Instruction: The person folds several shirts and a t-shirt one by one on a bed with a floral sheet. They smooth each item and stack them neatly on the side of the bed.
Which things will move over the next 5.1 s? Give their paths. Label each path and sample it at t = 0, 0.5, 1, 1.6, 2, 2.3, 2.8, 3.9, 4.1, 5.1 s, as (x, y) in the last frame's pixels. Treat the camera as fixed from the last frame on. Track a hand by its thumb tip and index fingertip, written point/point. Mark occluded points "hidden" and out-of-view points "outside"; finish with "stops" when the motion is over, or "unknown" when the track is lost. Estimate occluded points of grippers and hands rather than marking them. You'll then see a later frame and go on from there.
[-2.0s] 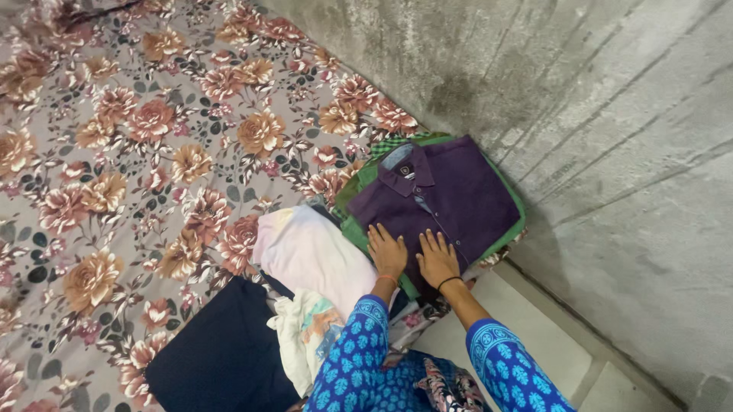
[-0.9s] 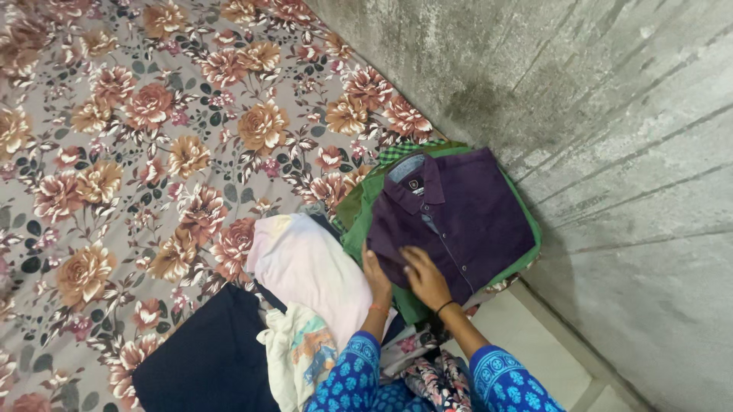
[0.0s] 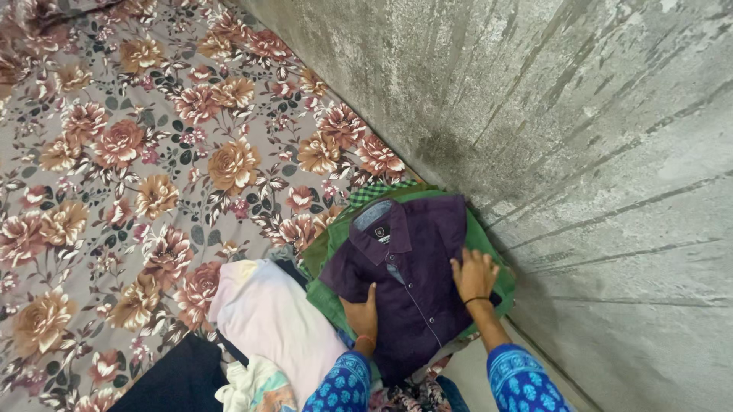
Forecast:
purple button-up shirt: (410, 278) (400, 283) (409, 281) (399, 284) (402, 289) (414, 292) (475, 307) outside outside outside
left hand: (374, 285)/(341, 285) (373, 281)/(340, 287) (371, 284)/(343, 287) (368, 285)/(341, 289) (365, 286)/(340, 288) (370, 292)/(361, 279) (429, 279)/(430, 269) outside outside outside
right hand: (452, 263)/(463, 251) (439, 279)/(430, 252) (448, 260)/(465, 229) (422, 274)/(437, 240) (441, 261)/(445, 242) (458, 272)/(462, 252) (540, 313)/(536, 297) outside outside outside

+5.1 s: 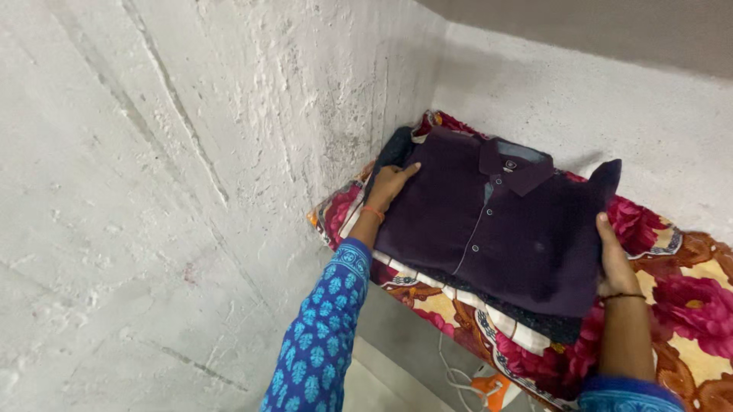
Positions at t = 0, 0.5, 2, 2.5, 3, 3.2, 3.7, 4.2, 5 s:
left hand: (417, 168)/(404, 185) (439, 157)/(417, 161) (408, 211)/(386, 214) (379, 208)/(362, 203) (475, 144)/(455, 121) (442, 162)/(425, 140) (445, 174)/(427, 153) (440, 179)/(423, 157) (457, 251)/(437, 225)
right hand: (601, 219)/(576, 218) (586, 213)/(566, 228) (595, 253)/(583, 259) (546, 290)/(586, 272) (508, 168)/(548, 154) (500, 194)/(535, 183) (501, 198)/(534, 190) (467, 255)/(495, 233) (468, 265)/(493, 238)

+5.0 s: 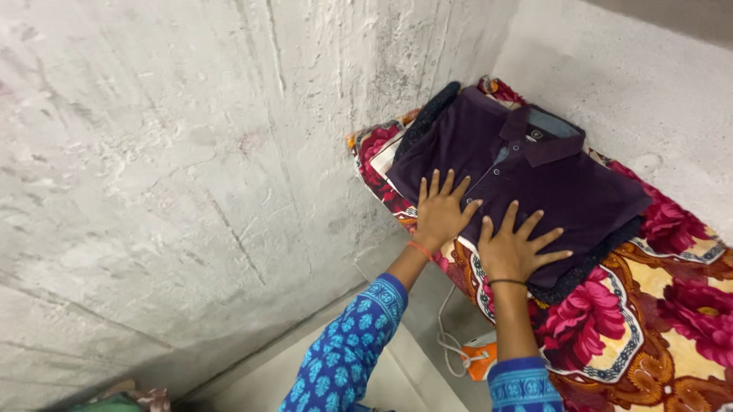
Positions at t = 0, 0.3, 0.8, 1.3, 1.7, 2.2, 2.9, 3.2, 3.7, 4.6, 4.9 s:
green button-up shirt: (109, 405) (109, 405) (109, 405) (109, 405) (109, 405) (109, 405) outside outside outside outside outside
left hand: (478, 200)/(466, 175) (461, 207)/(449, 185) (409, 252)/(402, 223) (276, 333)/(265, 305) outside outside outside outside outside outside outside
right hand: (485, 216)/(516, 199) (476, 249)/(497, 226) (412, 277)/(437, 245) (279, 332)/(277, 300) outside/(162, 410) outside outside outside outside outside outside

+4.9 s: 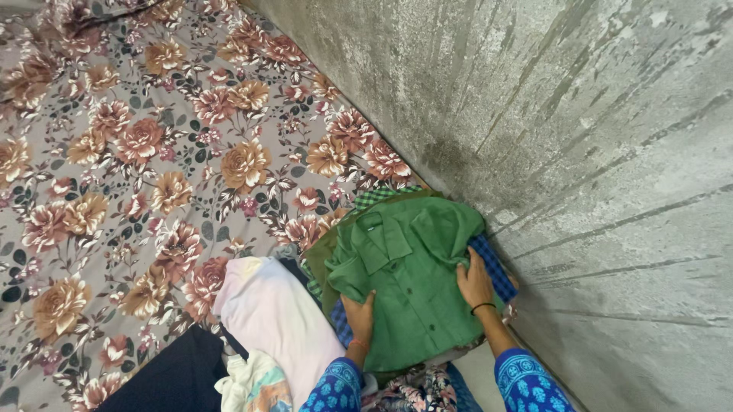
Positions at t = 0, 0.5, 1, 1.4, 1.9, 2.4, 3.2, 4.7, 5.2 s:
green button-up shirt: (407, 282) (395, 291) (401, 290) (429, 300) (518, 349) outside outside outside outside
left hand: (373, 289)/(345, 281) (366, 283)/(359, 278) (354, 279)/(367, 277) (378, 273)/(392, 271) (469, 289)/(480, 296) (583, 343)/(591, 354) outside outside outside
right hand: (457, 262)/(469, 244) (422, 276)/(426, 256) (449, 275)/(449, 257) (487, 289)/(487, 272) (587, 364)/(587, 350) outside outside outside unknown

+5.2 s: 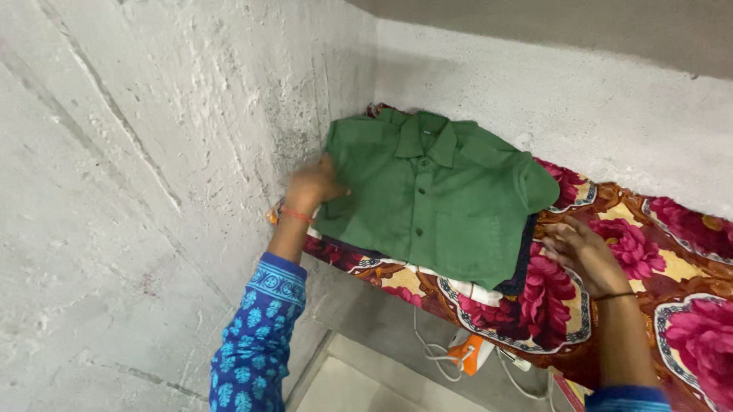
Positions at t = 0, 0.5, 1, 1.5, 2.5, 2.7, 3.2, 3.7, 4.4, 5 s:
left hand: (348, 193)/(326, 161) (423, 172)/(412, 156) (394, 155)/(382, 142) (397, 164)/(371, 142) (397, 169)/(385, 153) (399, 193)/(385, 174) (382, 199)/(359, 176) (416, 220)/(401, 205) (413, 269)/(389, 245) (314, 407)/(283, 387)
right hand: (560, 226)/(563, 217) (511, 188)/(525, 183) (524, 174)/(536, 168) (466, 183)/(486, 163) (466, 181)/(486, 162) (459, 185)/(483, 159) (455, 253)/(484, 218) (471, 266)/(504, 231) (451, 299)/(471, 261) (332, 411)/(319, 375)

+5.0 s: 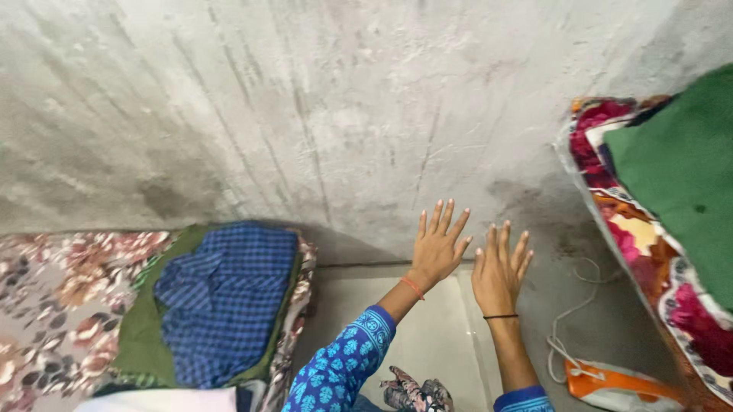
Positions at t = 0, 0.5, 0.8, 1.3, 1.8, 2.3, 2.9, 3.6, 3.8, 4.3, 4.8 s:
blue checked shirt: (223, 300) (223, 300) (223, 300) (223, 300) (231, 300) (234, 305) (234, 301) (224, 314) stops
left hand: (470, 239)/(467, 209) (334, 265)/(324, 242) (261, 303)/(242, 289) (225, 349)/(194, 364) (208, 354)/(188, 362) (228, 345)/(199, 359) (224, 342)/(205, 354) (208, 345)/(202, 351) (208, 344)/(202, 348) (202, 348)/(198, 347) (208, 343)/(204, 342)
right hand: (478, 251)/(492, 226) (340, 271)/(337, 245) (301, 300)/(297, 278) (282, 306)/(280, 292) (284, 306)/(284, 290) (262, 267)/(259, 237) (257, 259)/(258, 234) (253, 281)/(234, 260) (253, 279)/(226, 263) (255, 265)/(240, 245) (246, 276)/(242, 243)

